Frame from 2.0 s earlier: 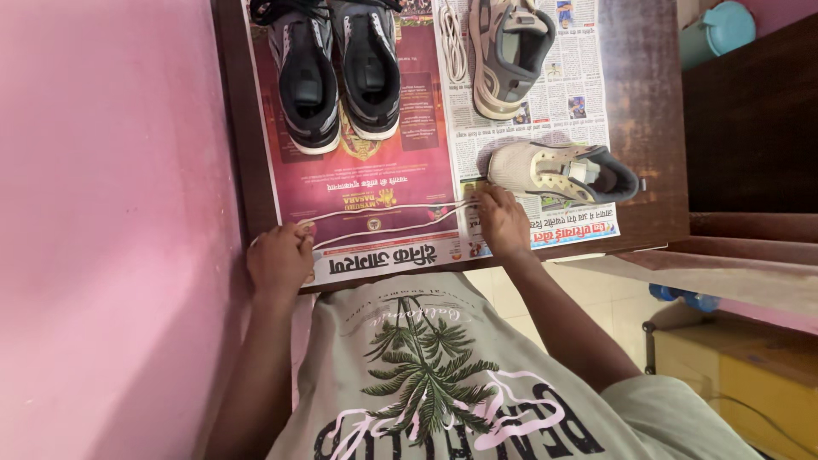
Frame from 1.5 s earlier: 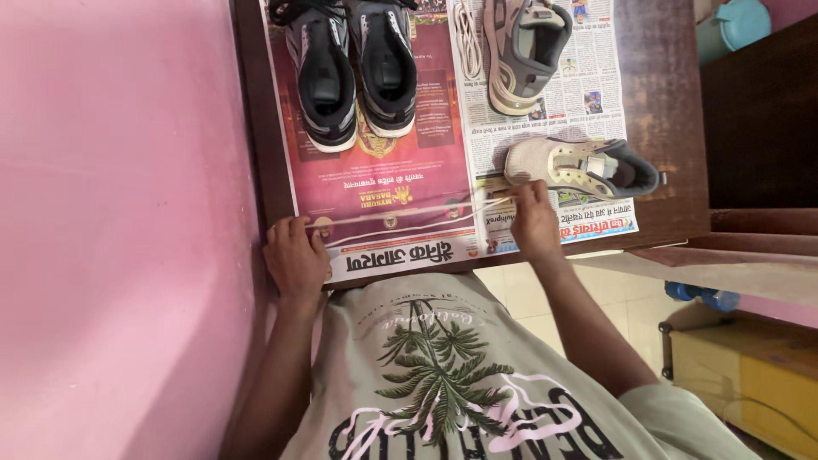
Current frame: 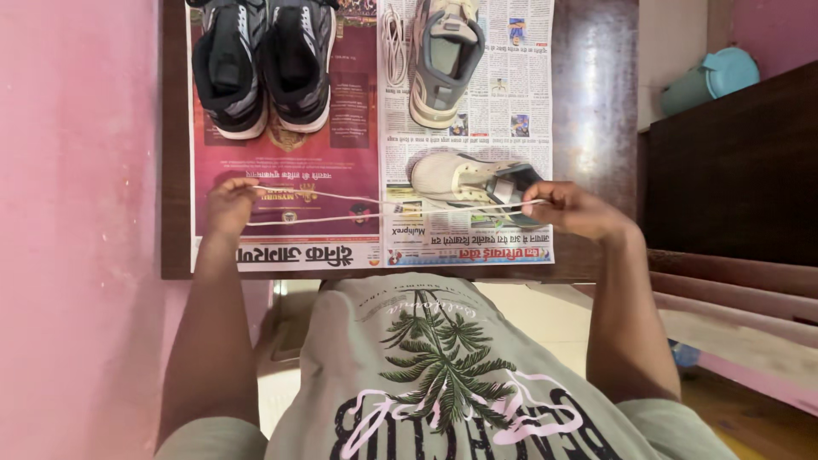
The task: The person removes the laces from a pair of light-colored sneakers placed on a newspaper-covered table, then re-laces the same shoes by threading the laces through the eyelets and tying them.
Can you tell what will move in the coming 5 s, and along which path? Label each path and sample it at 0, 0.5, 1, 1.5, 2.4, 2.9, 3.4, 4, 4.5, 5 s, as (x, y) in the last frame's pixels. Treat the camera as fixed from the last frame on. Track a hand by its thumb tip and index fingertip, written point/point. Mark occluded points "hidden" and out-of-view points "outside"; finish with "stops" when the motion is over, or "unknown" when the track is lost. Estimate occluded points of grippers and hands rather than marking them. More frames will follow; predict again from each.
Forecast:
white shoelace: (383, 207) (380, 194) (371, 194) (378, 200) (383, 199) (371, 205) (419, 177) (418, 144) (404, 165) (427, 171)
left hand: (257, 190)/(256, 184) (234, 185)/(227, 177) (234, 185)/(232, 174) (299, 190)/(281, 163) (335, 191)/(334, 190) (405, 218)/(405, 203) (402, 181)/(401, 188) (387, 127)/(404, 143) (399, 152)/(408, 161) (409, 170)/(415, 181)
right hand: (529, 209)/(526, 207) (528, 205)/(523, 197) (527, 213)/(519, 204) (531, 212)/(526, 199) (549, 214)/(538, 206) (550, 206)/(546, 193) (552, 208)/(550, 199) (548, 201)/(547, 192) (497, 192)/(520, 153) (464, 170)/(462, 191)

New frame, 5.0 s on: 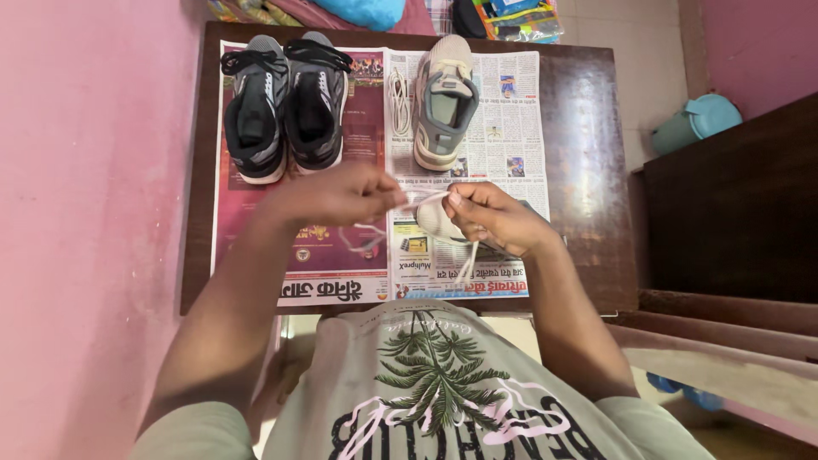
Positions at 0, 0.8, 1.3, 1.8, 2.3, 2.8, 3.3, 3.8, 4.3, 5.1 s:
beige and grey sneaker: (463, 220) (463, 220) (463, 220) (463, 220) (463, 220) (463, 220) (499, 200) (521, 165) (498, 69) (489, 72)
white shoelace: (422, 201) (443, 199) (424, 220) (419, 232) (424, 220) (408, 228) (413, 223) (382, 210) (431, 168) (434, 110)
left hand: (404, 201)/(411, 211) (438, 155)/(450, 171) (395, 151)/(392, 174) (424, 220)/(417, 192) (400, 191)/(412, 214) (406, 201)/(424, 207) (411, 185)/(414, 197) (378, 182)/(387, 190) (440, 138)/(441, 143) (455, 132)/(426, 101)
right hand: (457, 199)/(456, 218) (445, 207)/(432, 204) (450, 213)/(429, 252) (430, 249)/(438, 258) (445, 201)/(434, 200) (414, 220)/(411, 197) (521, 245)/(527, 218) (525, 185)/(526, 175) (471, 112)/(483, 108) (470, 121)/(474, 88)

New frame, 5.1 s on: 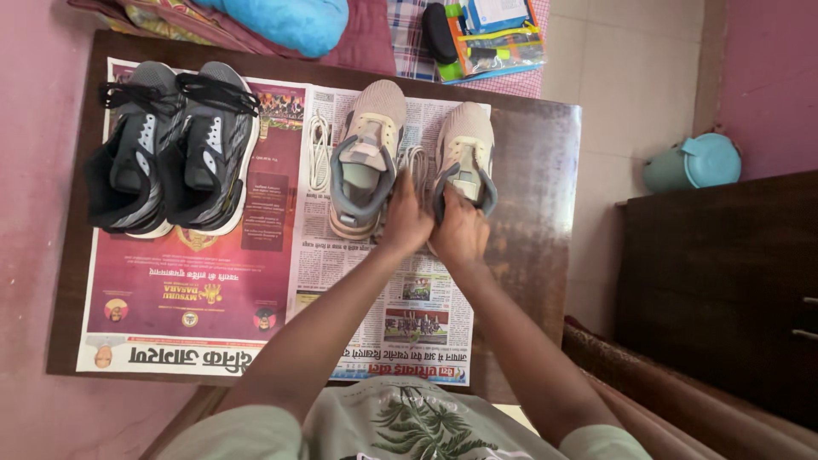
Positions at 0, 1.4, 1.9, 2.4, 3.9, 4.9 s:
beige and grey sneaker: (465, 164) (485, 161) stops
beige and grey sneaker: (366, 158) (366, 158) (366, 158) (366, 158) (246, 212) (254, 239)
white shoelace: (415, 172) (370, 159) stops
left hand: (424, 207)/(402, 169) (354, 291)/(356, 285) (265, 241)/(269, 236) (185, 154)/(188, 146) (254, 220)/(256, 198) (269, 237)/(279, 215)
right hand: (433, 209)/(443, 178) (461, 269)/(455, 265) (338, 258)/(332, 254) (326, 210)/(326, 214) (374, 270)/(365, 261) (390, 277)/(414, 241)

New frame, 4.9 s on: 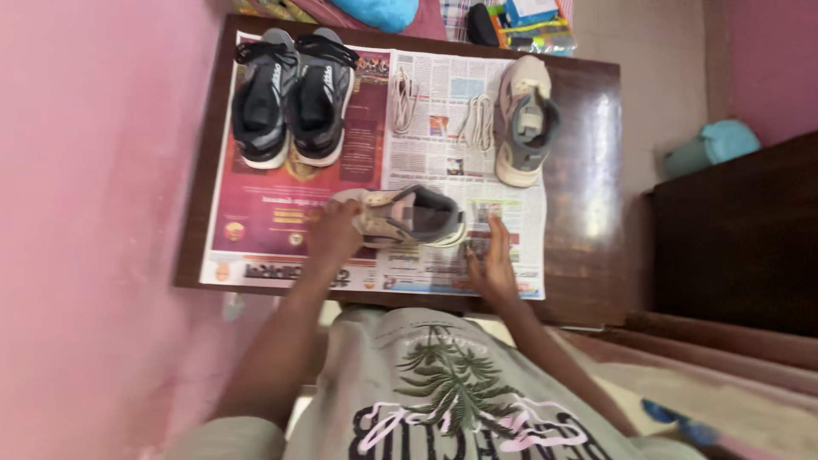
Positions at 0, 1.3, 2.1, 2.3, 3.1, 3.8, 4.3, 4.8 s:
beige and grey sneaker: (399, 217) (410, 232) stops
white shoelace: (403, 98) (386, 156) (487, 275) (484, 261) (433, 236) (376, 220) (378, 203) (345, 182)
left hand: (350, 231)/(356, 209) (370, 165)/(373, 157) (461, 265)/(465, 255) (412, 236)/(420, 237) (263, 198)/(273, 199) (362, 203)/(371, 206) (341, 187)/(349, 190) (228, 161)/(243, 164)
right hand: (469, 253)/(489, 215) (481, 286)/(484, 267) (491, 260)/(467, 254) (500, 264)/(486, 257) (604, 223)/(592, 221) (451, 202)/(403, 201) (484, 214)/(478, 209) (562, 204)/(567, 196)

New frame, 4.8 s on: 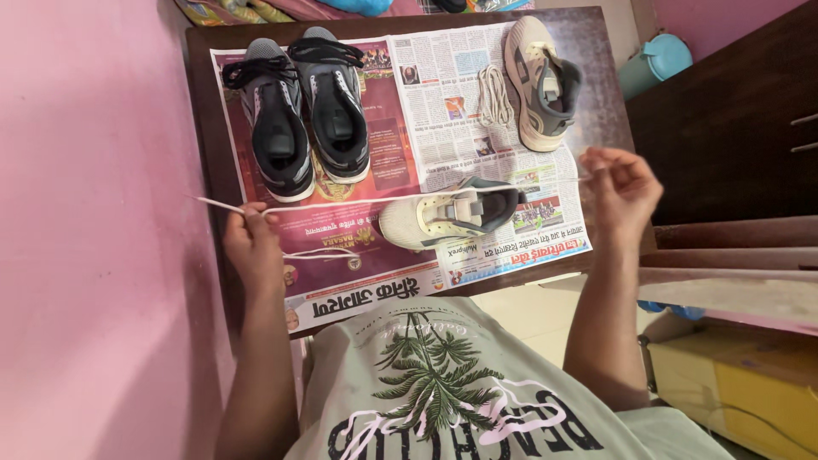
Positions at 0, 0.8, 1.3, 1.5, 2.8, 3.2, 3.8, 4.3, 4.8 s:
beige and grey sneaker: (449, 213) (449, 213) (449, 213) (449, 213) (440, 175) (409, 149) (396, 156) stops
white shoelace: (383, 199) (381, 213) (484, 218) (496, 221) (377, 238) (355, 233) (343, 229) (345, 233) (353, 236)
left hand: (252, 208)/(266, 207) (435, 258)/(438, 259) (291, 217)/(299, 239) (272, 224)/(282, 233) (381, 251)/(358, 214) (352, 243)/(300, 218) (352, 241)/(347, 225) (407, 250)/(411, 237) (433, 236)/(434, 232)
right hand: (596, 162)/(600, 152) (434, 234)/(421, 230) (722, 182)/(698, 177) (729, 190)/(705, 186) (464, 120)/(467, 110) (423, 99)/(418, 90) (476, 193)/(466, 202) (451, 236)/(450, 233) (444, 241)/(443, 238)

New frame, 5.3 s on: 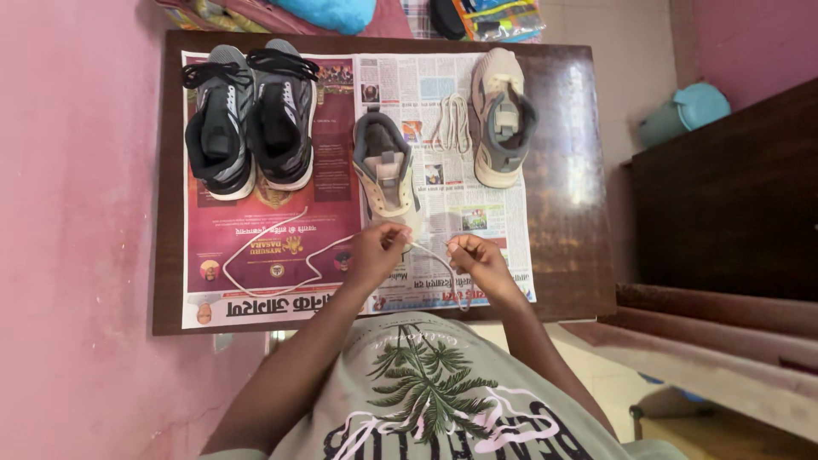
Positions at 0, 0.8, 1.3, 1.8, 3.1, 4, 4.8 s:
white shoelace: (332, 247) (319, 259) (319, 258) (319, 258) (315, 261) (325, 252) (334, 249)
left hand: (410, 232)/(410, 229) (390, 218)/(393, 206) (395, 216)/(397, 205) (392, 216)/(401, 203) (384, 215)/(392, 200) (294, 231)/(296, 229) (302, 213)/(301, 212)
right hand: (452, 249)/(448, 250) (410, 219)/(414, 216) (407, 218)/(413, 217) (410, 218)/(413, 216) (406, 194)/(415, 204) stops

